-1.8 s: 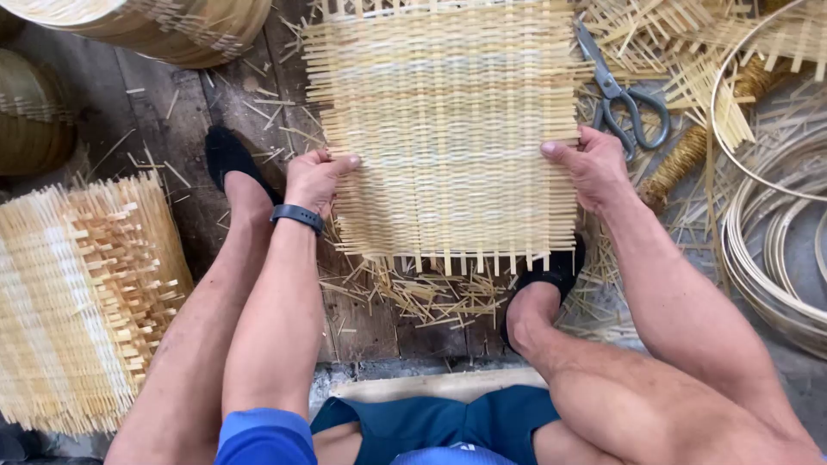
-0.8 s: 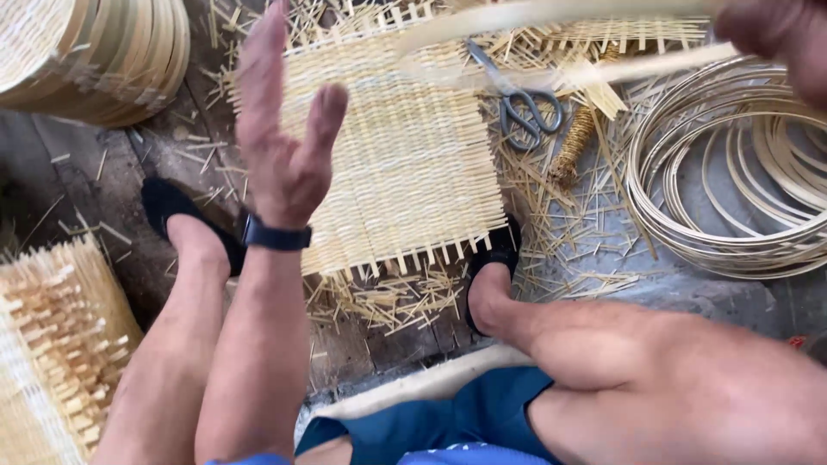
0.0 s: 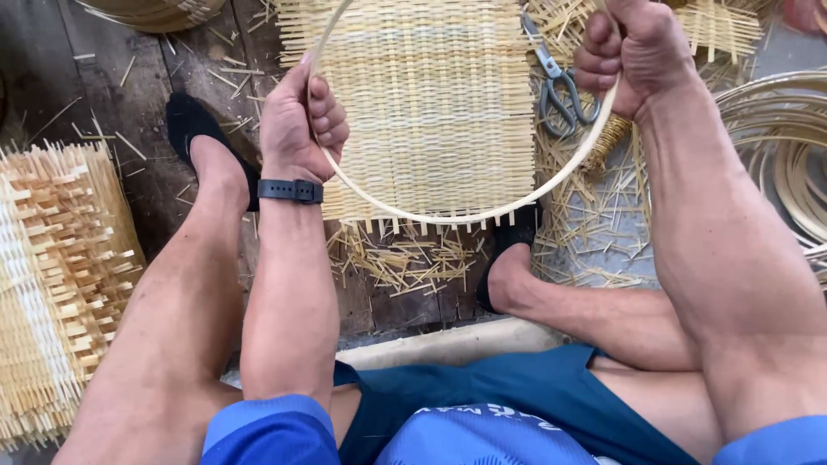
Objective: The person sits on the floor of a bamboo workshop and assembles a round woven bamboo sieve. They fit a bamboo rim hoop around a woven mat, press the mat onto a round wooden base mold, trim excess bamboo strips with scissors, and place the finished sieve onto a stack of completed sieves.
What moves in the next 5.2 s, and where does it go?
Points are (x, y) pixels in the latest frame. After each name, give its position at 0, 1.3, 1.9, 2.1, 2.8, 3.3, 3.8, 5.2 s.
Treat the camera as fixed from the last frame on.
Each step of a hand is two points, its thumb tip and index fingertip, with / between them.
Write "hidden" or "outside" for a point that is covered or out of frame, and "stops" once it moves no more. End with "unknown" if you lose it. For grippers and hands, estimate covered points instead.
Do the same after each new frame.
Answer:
woven bamboo mat: (411, 97) (411, 97) (411, 97) (411, 97) (430, 71) (432, 68) (445, 78) (402, 81)
bamboo rim hoop: (461, 84) (421, 120) (425, 114) (431, 125) (440, 117) (435, 116) (438, 123) (420, 124)
left hand: (301, 52)/(312, 91) (332, 132)/(324, 127) (334, 121)/(329, 117) (341, 133)/(333, 127) (395, 30)/(385, 40) (406, 8)/(394, 21) (405, 10)/(386, 30) (327, 88)/(328, 115)
right hand: outside/(611, 42) (507, 96)/(516, 90) (513, 93)/(519, 87) (514, 109)/(524, 100) (421, 131)/(417, 113) (440, 17)/(441, 23) unknown

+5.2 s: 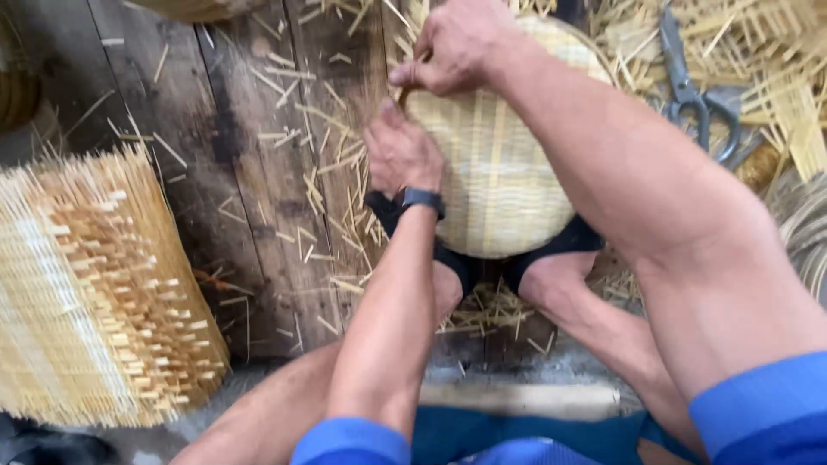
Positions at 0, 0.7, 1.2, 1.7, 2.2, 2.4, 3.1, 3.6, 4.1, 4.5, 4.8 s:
woven bamboo mat: (498, 149) (511, 136) (526, 127) (597, 177) (535, 132) (526, 138) (523, 147) (514, 152) (505, 148) (501, 150) (493, 168)
bamboo rim hoop: (498, 145) (509, 127) (514, 123) (578, 162) (525, 131) (518, 137) (507, 146) (505, 151) (500, 148) (494, 149) (489, 168)
round dark wooden mold: hidden hidden hidden (570, 129) (528, 129) (518, 136) (506, 149) (505, 151) (501, 144) (493, 148) (489, 168)
large grey scissors: (687, 97) (687, 97) (687, 97) (687, 97) (687, 97) (691, 75) (706, 136) (619, 104) outside (725, 155) (737, 125)
left hand: (391, 99)/(389, 120) (380, 82)/(374, 87) (397, 111)/(389, 111) (351, 87)/(397, 55) (532, 206)/(536, 70) (513, 207)/(545, 90) (605, 42)/outside (535, 139)/(543, 89) (521, 184)/(565, 139) (551, 158)/(486, 114) (510, 219)/(528, 153)
right hand: (397, 84)/(431, 70) (686, 91)/(690, 75) (643, 144)/(642, 141) outside/(759, 80) (675, 126)/(694, 108) (671, 134)/(724, 98) (662, 159)/(667, 170) (615, 139)/(637, 135) (712, 153)/(715, 159) (661, 189)/(661, 198) (648, 165)/(648, 176)

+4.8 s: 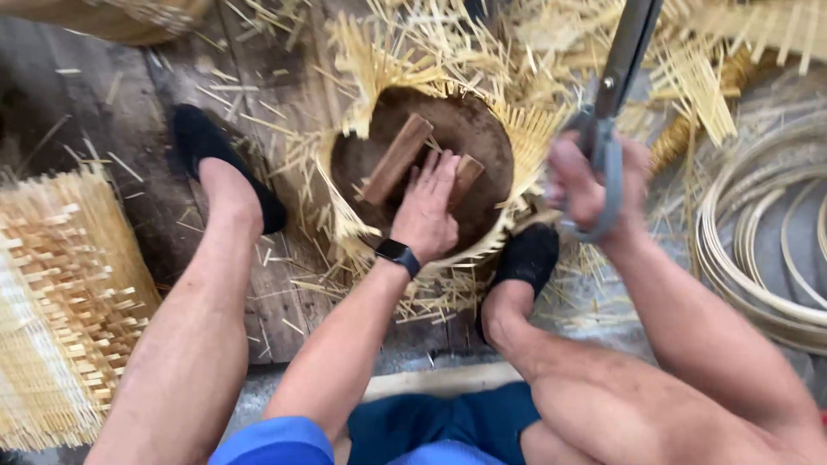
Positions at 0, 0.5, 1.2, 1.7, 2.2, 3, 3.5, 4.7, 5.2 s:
woven bamboo mat: (421, 171) (420, 166) (438, 149) (444, 147) (442, 150) (435, 149) (431, 153) (437, 158) (429, 162)
bamboo rim hoop: (421, 171) (420, 166) (438, 149) (444, 147) (442, 150) (435, 149) (431, 153) (437, 158) (429, 162)
round dark wooden mold: (421, 171) (420, 166) (438, 146) (444, 147) (442, 150) (435, 149) (431, 153) (437, 158) (429, 164)
large grey scissors: (605, 116) (598, 159) (569, 133) (533, 93) (541, 88) (546, 94) (524, 98) (517, 96) (505, 92)
left hand: (447, 217)/(454, 154) (460, 195)/(452, 137) (478, 177)/(466, 108) (474, 190)/(483, 119) (457, 199)/(488, 134) (457, 108)/(374, 146) (479, 133)/(383, 131) (479, 208)/(442, 117) (451, 220)/(462, 131)
right hand: (542, 157)/(548, 167) (571, 191)/(588, 199) (565, 151)/(601, 141) (559, 122)/(591, 120) (570, 102)/(586, 87) (549, 112)/(585, 93) (545, 109)/(571, 91) (540, 103)/(573, 101) (531, 107)/(564, 96)

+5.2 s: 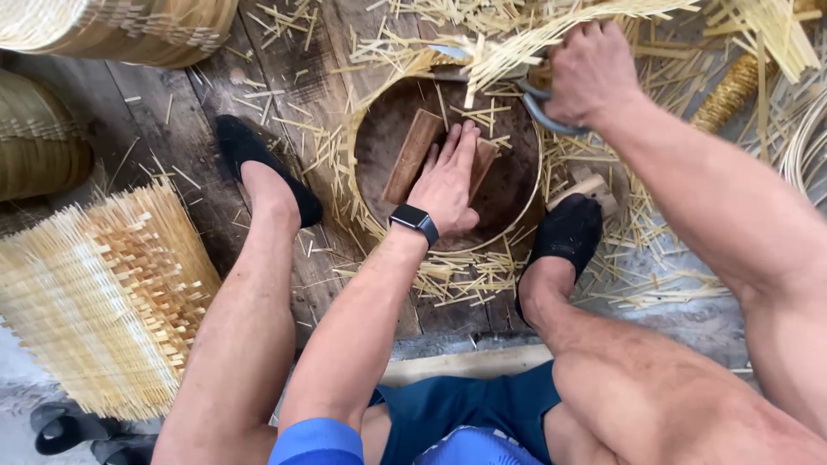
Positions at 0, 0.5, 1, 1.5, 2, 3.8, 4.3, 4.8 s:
woven bamboo mat: (446, 161) (445, 157) (447, 163) (440, 166) (438, 172) (458, 169) (462, 185) (457, 181)
bamboo rim hoop: (446, 161) (445, 157) (447, 163) (440, 166) (438, 172) (458, 169) (462, 185) (457, 181)
round dark wooden mold: (446, 163) (445, 157) (447, 163) (440, 166) (438, 172) (458, 169) (462, 185) (457, 181)
large grey scissors: (519, 80) (525, 85) (554, 68) (545, 93) (535, 89) (638, 69) stops
left hand: (471, 216)/(471, 128) (458, 208)/(485, 152) (456, 214)/(491, 172) (452, 224)/(470, 188) (472, 140)/(386, 149) outside (473, 96)/(459, 97) (388, 101)/(379, 112)
right hand: (552, 91)/(588, 74) (555, 84)/(591, 78) (577, 91)/(617, 47) (568, 101)/(600, 86) (566, 93)/(589, 70) (556, 139)/(563, 130) (533, 153)/(542, 152) (532, 176)/(551, 165)

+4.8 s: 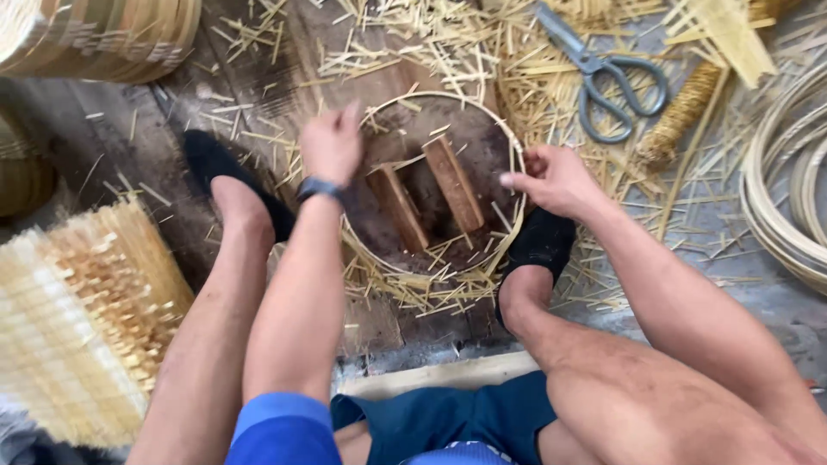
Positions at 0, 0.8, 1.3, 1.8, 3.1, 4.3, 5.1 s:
woven bamboo mat: (432, 185) (440, 176) (428, 130) (420, 124) (297, 100) (431, 82) outside
bamboo rim hoop: (432, 185) (440, 176) (428, 130) (420, 124) (294, 100) (431, 81) outside
round dark wooden mold: (432, 185) (439, 177) (427, 132) (419, 125) (521, 189) (469, 199) (459, 151)
left hand: (357, 108)/(349, 118) (364, 223)/(367, 231) (419, 224)/(421, 216) (394, 206)/(397, 193) (174, 112)/(209, 123) (443, 223)/(460, 191) (39, 46)/(48, 29)
right hand: (505, 177)/(523, 165) (514, 182)/(526, 184) (512, 173)/(506, 173) (554, 130)/(542, 138) (552, 194)/(532, 160) (525, 225)/(510, 230) (532, 224)/(520, 233)

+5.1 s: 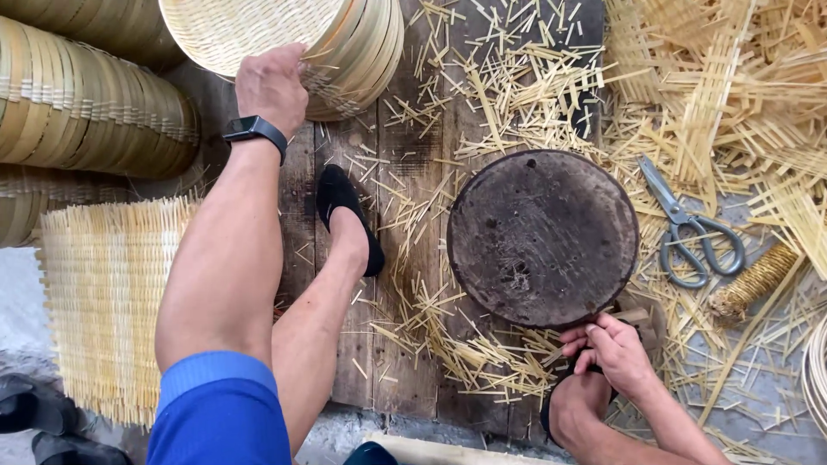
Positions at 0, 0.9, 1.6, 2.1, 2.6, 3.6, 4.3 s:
woven bamboo mat: (256, 13) (258, 39) hidden hidden hidden hidden hidden
bamboo rim hoop: (256, 15) (259, 41) hidden hidden hidden hidden hidden
round dark wooden mold: (543, 239) (532, 235) (502, 215) hidden hidden hidden hidden
woven bamboo mat: (123, 307) (127, 317) (64, 319) (521, 198) (535, 210) (523, 206) (524, 214)
bundle of bamboo hoops: (817, 375) (817, 375) (817, 375) (817, 375) (817, 375) outside outside
left hand: (290, 61)/(301, 53) (224, 322)/(184, 312) (152, 281)/(169, 271) (496, 335)/(491, 313) (430, 221)/(424, 214) (403, 220)/(374, 202) (385, 211)/(355, 199)
right hand: (590, 325)/(575, 329) (571, 301)/(557, 311) (557, 303)/(547, 307) (615, 242)/(611, 233) (616, 251)/(615, 240) outside outside

